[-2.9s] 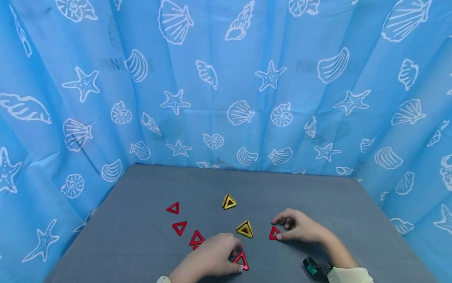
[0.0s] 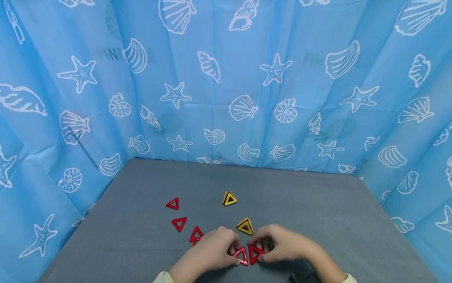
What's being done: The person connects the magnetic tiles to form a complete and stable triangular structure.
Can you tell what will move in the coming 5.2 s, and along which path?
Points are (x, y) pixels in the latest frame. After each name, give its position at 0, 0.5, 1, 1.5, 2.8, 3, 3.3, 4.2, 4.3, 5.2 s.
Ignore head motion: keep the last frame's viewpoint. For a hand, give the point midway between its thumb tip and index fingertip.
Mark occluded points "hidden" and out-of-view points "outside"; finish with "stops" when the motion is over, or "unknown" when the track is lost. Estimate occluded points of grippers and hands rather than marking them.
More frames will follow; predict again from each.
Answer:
red and yellow triangular magnetic tile: (255, 254) (252, 254) (249, 253) (251, 251) (251, 248) (252, 248) (250, 248) (247, 247) stops
red and yellow triangular magnetic tile: hidden hidden hidden (226, 246) (227, 243) (228, 240) (231, 242) (240, 246) stops
left hand: (244, 260) (244, 260) (244, 259) (237, 249) (232, 244) (231, 242) (234, 244) (241, 250) stops
right hand: (259, 253) (257, 253) (254, 252) (255, 250) (255, 247) (254, 246) (254, 245) (251, 243) stops

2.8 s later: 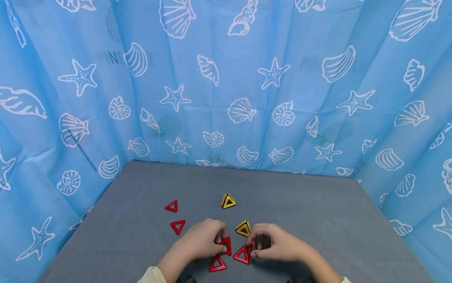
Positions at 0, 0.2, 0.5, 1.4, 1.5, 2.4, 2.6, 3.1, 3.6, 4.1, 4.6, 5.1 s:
red and yellow triangular magnetic tile: (250, 251) (250, 251) (249, 250) (246, 250) (246, 250) (245, 251) (245, 251) (247, 260) (247, 260) (246, 256) stops
red and yellow triangular magnetic tile: (225, 246) (227, 243) (230, 245) (238, 249) (239, 249) (239, 247) (238, 248) (241, 253) (242, 253) (244, 250) (245, 249) hidden
red and yellow triangular magnetic tile: (217, 264) (217, 264) (217, 264) (217, 264) (217, 264) (217, 264) (217, 264) (218, 263) (222, 256) (226, 248) (235, 252) (240, 251)
left hand: (231, 247) (230, 245) (232, 247) (239, 252) (240, 253) (241, 251) (235, 251) (222, 261) (225, 257) (231, 247) (239, 250) (246, 251)

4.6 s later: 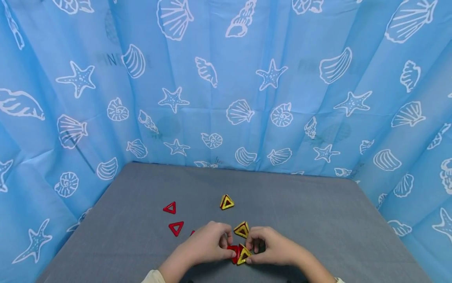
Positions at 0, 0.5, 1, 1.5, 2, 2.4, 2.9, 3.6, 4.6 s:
red and yellow triangular magnetic tile: (242, 255) (242, 254) (242, 254) (246, 255) (253, 252) (256, 250) (257, 251) hidden hidden
red and yellow triangular magnetic tile: (244, 255) (244, 256) (245, 255) (249, 255) (257, 252) (260, 250) (262, 251) hidden hidden
red and yellow triangular magnetic tile: (233, 253) (238, 252) (240, 252) (244, 254) (250, 252) (253, 249) (254, 250) hidden hidden
left hand: (238, 251) (244, 252) (244, 253) (242, 251) (236, 244) (230, 237) (203, 226) (200, 235) (197, 238)
right hand: (250, 255) (251, 254) (252, 253) (256, 253) (264, 251) (267, 248) (259, 236) (206, 247) (207, 256)

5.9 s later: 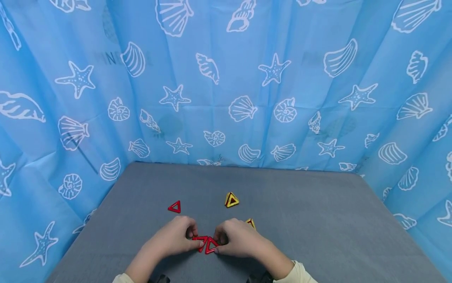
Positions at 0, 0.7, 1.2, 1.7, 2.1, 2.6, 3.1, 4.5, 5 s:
red and yellow triangular magnetic tile: hidden hidden hidden hidden hidden (180, 228) (181, 229) (194, 234) (200, 237)
left hand: (204, 242) (205, 245) (206, 245) (209, 248) (200, 236) (183, 226) (185, 231) (201, 231) (205, 235)

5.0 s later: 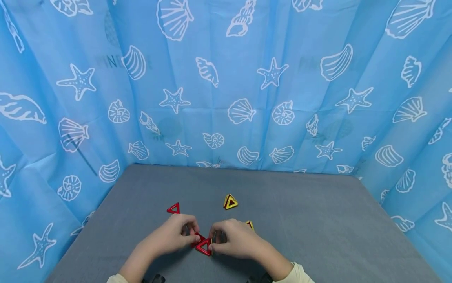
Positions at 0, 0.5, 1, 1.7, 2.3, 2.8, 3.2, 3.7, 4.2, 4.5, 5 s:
red and yellow triangular magnetic tile: (199, 239) (203, 240) (203, 242) (204, 244) (203, 244) (202, 244) (203, 243) (207, 241) (210, 239) stops
red and yellow triangular magnetic tile: (174, 209) (174, 209) (174, 209) (174, 209) (174, 209) (174, 209) (175, 209) (174, 212) (171, 217) (171, 220) (176, 223)
left hand: (204, 237) (206, 240) (205, 245) (208, 248) (203, 242) (186, 219) (184, 221) (182, 223) (178, 218) (174, 222) (179, 226)

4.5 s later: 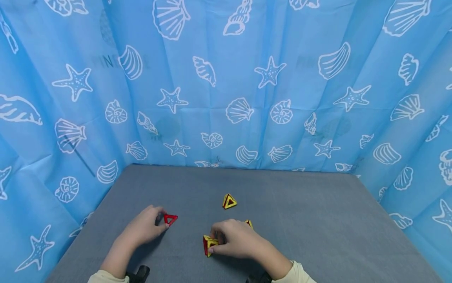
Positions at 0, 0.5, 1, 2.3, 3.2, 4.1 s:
red and yellow triangular magnetic tile: (170, 220) (175, 223) (184, 228) (201, 241) (206, 244) (207, 244)
left hand: (173, 222) (178, 226) (187, 230) (203, 243) (211, 242) (213, 241)

